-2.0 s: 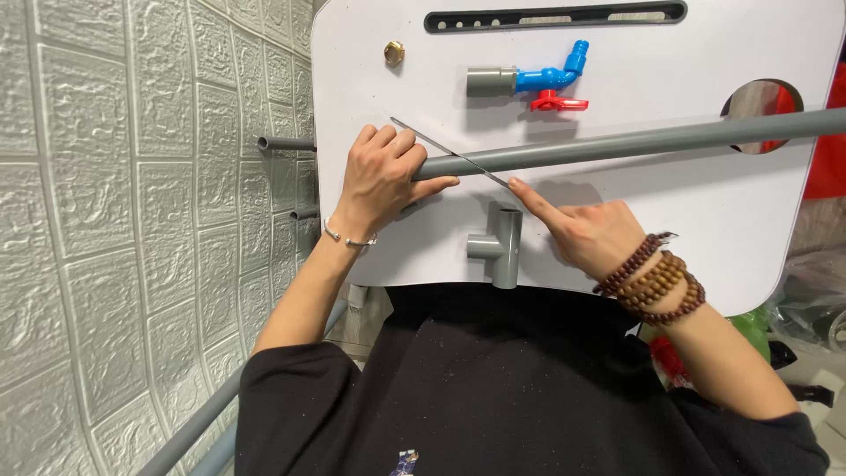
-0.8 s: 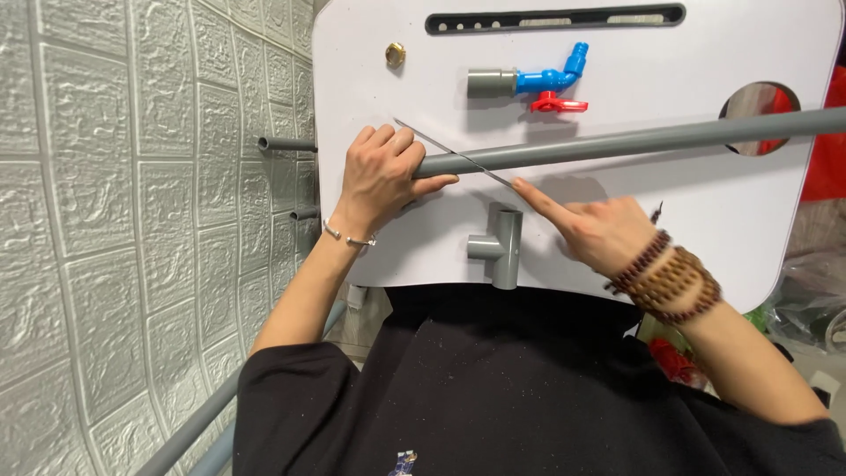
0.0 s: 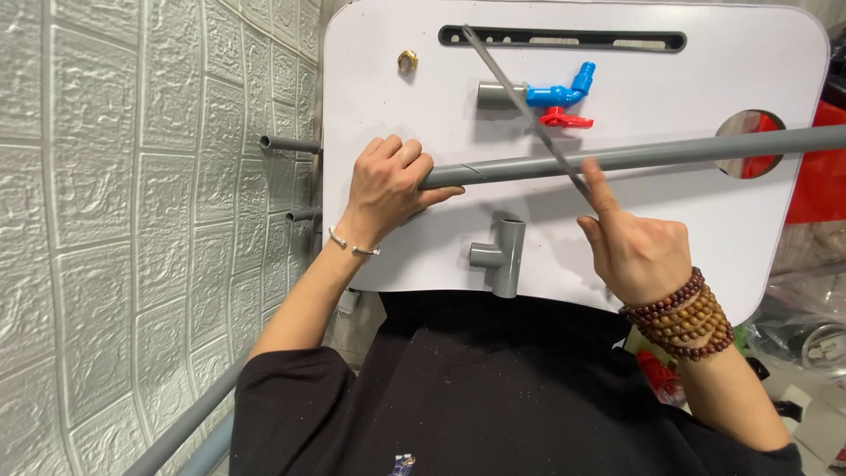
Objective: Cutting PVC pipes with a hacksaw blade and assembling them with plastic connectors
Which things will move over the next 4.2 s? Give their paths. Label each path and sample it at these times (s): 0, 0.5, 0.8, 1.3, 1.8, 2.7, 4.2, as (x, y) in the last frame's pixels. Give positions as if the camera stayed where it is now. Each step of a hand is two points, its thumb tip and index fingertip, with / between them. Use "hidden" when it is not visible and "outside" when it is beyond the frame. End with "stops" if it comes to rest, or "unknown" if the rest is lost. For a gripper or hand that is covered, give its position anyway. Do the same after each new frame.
long gray PVC pipe: (624, 157) (607, 160) (599, 162) (593, 169) (591, 172) (613, 156) (612, 151)
hacksaw blade: (531, 119) (503, 169) (502, 173) (512, 184) (520, 195) (478, 173) (477, 170)
right hand: (591, 217)/(587, 158) (581, 227)/(586, 226) (574, 228)/(580, 225) (583, 241)/(585, 235) (588, 249)/(591, 245) (560, 217)/(556, 223) (568, 209)/(562, 220)

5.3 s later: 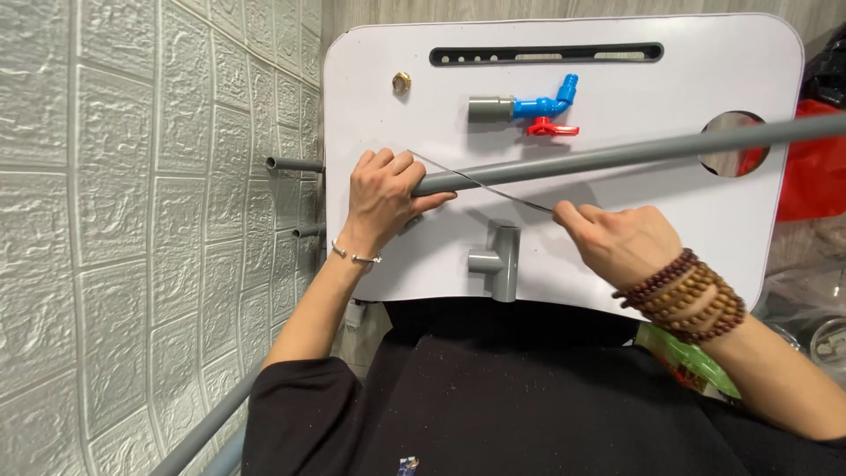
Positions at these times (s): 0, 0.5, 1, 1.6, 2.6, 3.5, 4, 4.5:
long gray PVC pipe: (624, 155) (619, 152) (621, 143) (631, 152) (616, 138) (612, 146) (619, 143) (628, 133)
hacksaw blade: (488, 186) (493, 188) (496, 187) (492, 191) (474, 176) (487, 186) (512, 194) (513, 188)
right hand: (588, 216)/(575, 222) (586, 220)/(580, 215) (579, 231)/(577, 226) (573, 232)/(571, 228) (545, 220)/(559, 212) (569, 229)/(573, 224) (603, 224)/(603, 226) (609, 216)/(606, 218)

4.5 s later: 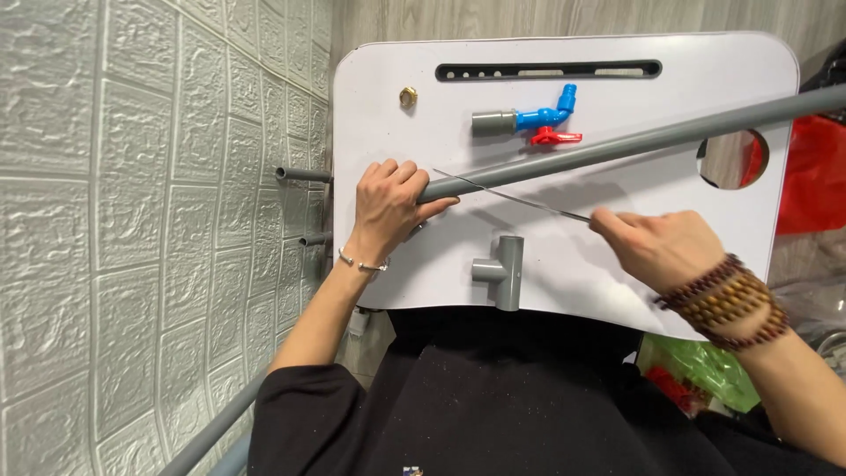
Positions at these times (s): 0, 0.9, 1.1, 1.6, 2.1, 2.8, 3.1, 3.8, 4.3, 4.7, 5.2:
long gray PVC pipe: (627, 145) (618, 148) (613, 156) (610, 151) (602, 156) (596, 160) (599, 156) (602, 163) (608, 143) (613, 158) (609, 161)
hacksaw blade: (516, 198) (496, 191) (532, 204) (521, 202) (525, 204) (520, 206) (465, 183) (464, 185) (464, 182) (485, 195) (474, 191)
right hand: (610, 226)/(607, 228) (578, 217)/(582, 212) (637, 230)/(636, 223) (618, 231)/(617, 227) (622, 232)/(617, 234) (612, 233)/(617, 241) (548, 225)/(553, 223) (548, 222)/(548, 223) (538, 219)/(550, 210) (581, 234)/(578, 231) (570, 234)/(560, 232)

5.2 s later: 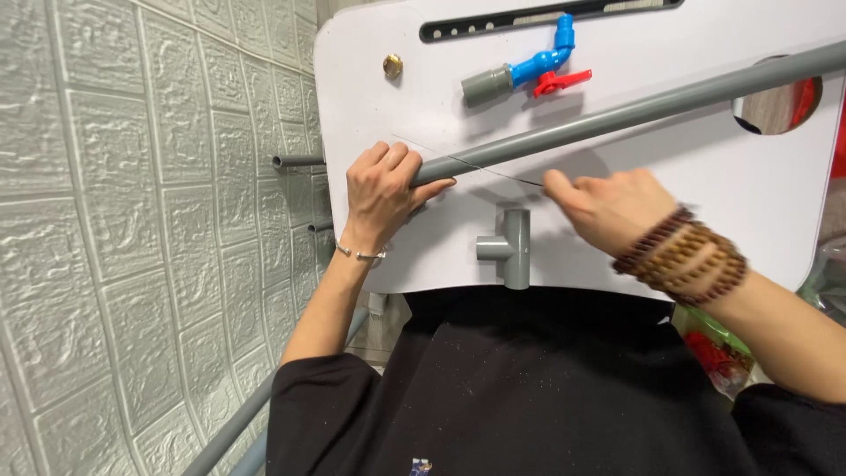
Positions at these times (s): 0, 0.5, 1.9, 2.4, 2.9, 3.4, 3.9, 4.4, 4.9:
long gray PVC pipe: (621, 116) (629, 112) (613, 105) (623, 77) (622, 76) (585, 77) (582, 76) (605, 70) (591, 70)
hacksaw blade: (473, 164) (464, 160) (514, 170) (484, 143) (511, 157) (522, 152) (546, 149) (598, 150) (595, 174)
left hand: (452, 180)/(411, 175) (450, 179)/(411, 174) (449, 173)/(408, 170) (451, 159)/(423, 161) (470, 180)/(443, 187) (487, 180)/(469, 206) (533, 195)/(533, 211) (565, 194)/(569, 200) (546, 194)/(576, 188)
right hand: (582, 203)/(571, 201) (566, 204)/(557, 198) (614, 219)/(620, 222) (556, 188)/(570, 199) (583, 238)/(550, 185) (563, 257)/(557, 199) (572, 264)/(578, 204) (624, 272)/(624, 222) (629, 269)/(625, 233)

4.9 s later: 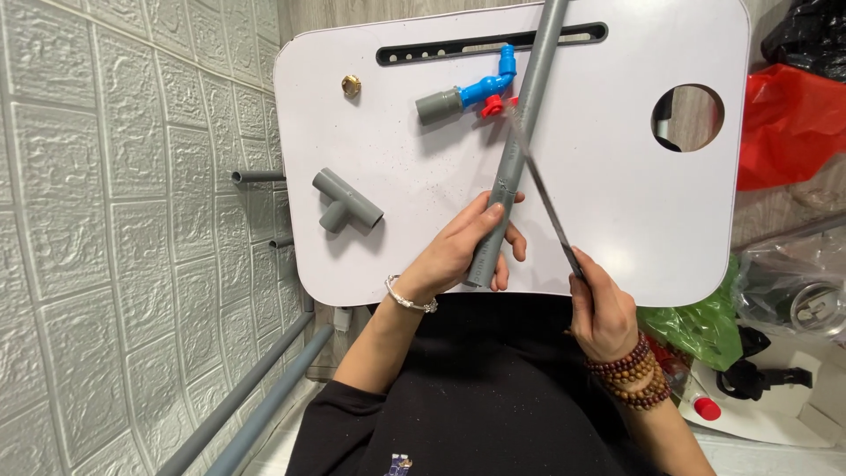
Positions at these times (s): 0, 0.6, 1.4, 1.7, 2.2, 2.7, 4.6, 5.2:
long gray PVC pipe: (530, 95) (520, 100) (498, 110) (515, 109) (525, 114) (534, 117) hidden hidden
hacksaw blade: (541, 188) (506, 210) (486, 193) (492, 200) (494, 206) (472, 202) hidden (486, 152)
left hand: (497, 206)/(524, 200) (500, 232)/(505, 206) (494, 228)/(497, 216) (504, 240)/(510, 234) (511, 239)/(516, 234) (519, 248)/(524, 245) unknown
right hand: (575, 274)/(569, 241) (586, 274)/(570, 245) (577, 221)/(558, 208) (588, 233)/(567, 221) (590, 241)/(574, 228) (574, 226)/(552, 214) unknown

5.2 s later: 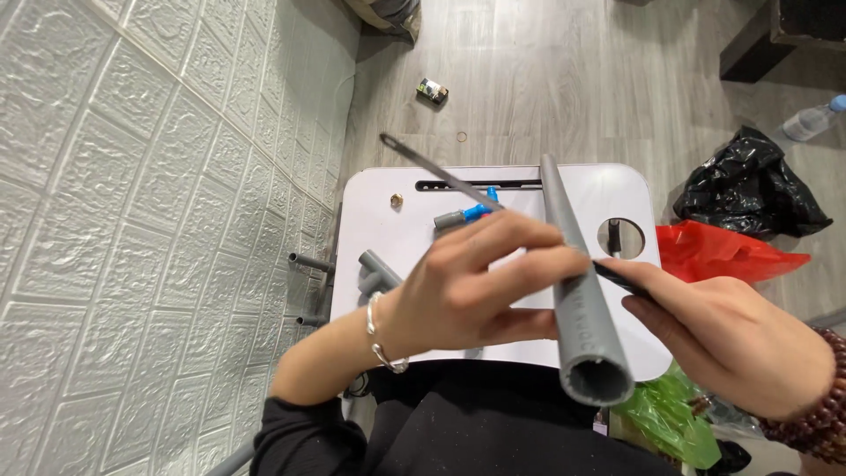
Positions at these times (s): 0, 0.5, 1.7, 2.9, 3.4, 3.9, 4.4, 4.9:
long gray PVC pipe: (570, 245) (612, 158) (386, 320) (428, 320) (467, 271) (447, 286) (438, 293) (442, 295)
hacksaw blade: (496, 205) (569, 96) (498, 259) (501, 261) (503, 265) (491, 259) (508, 272) (528, 273)
left hand: (572, 318)/(580, 253) (587, 181)/(586, 150) (480, 281)/(466, 261) (493, 279)/(478, 280) (490, 270)/(474, 259) (478, 268)/(462, 263) (485, 262)/(467, 265) (503, 264)/(481, 264)
right hand: (634, 311)/(597, 263) (660, 233)/(624, 216) (531, 338)/(521, 301) (534, 317)/(531, 289) (536, 313)/(535, 290) (532, 311)/(532, 281) (539, 326)/(540, 297) (576, 335)/(551, 304)

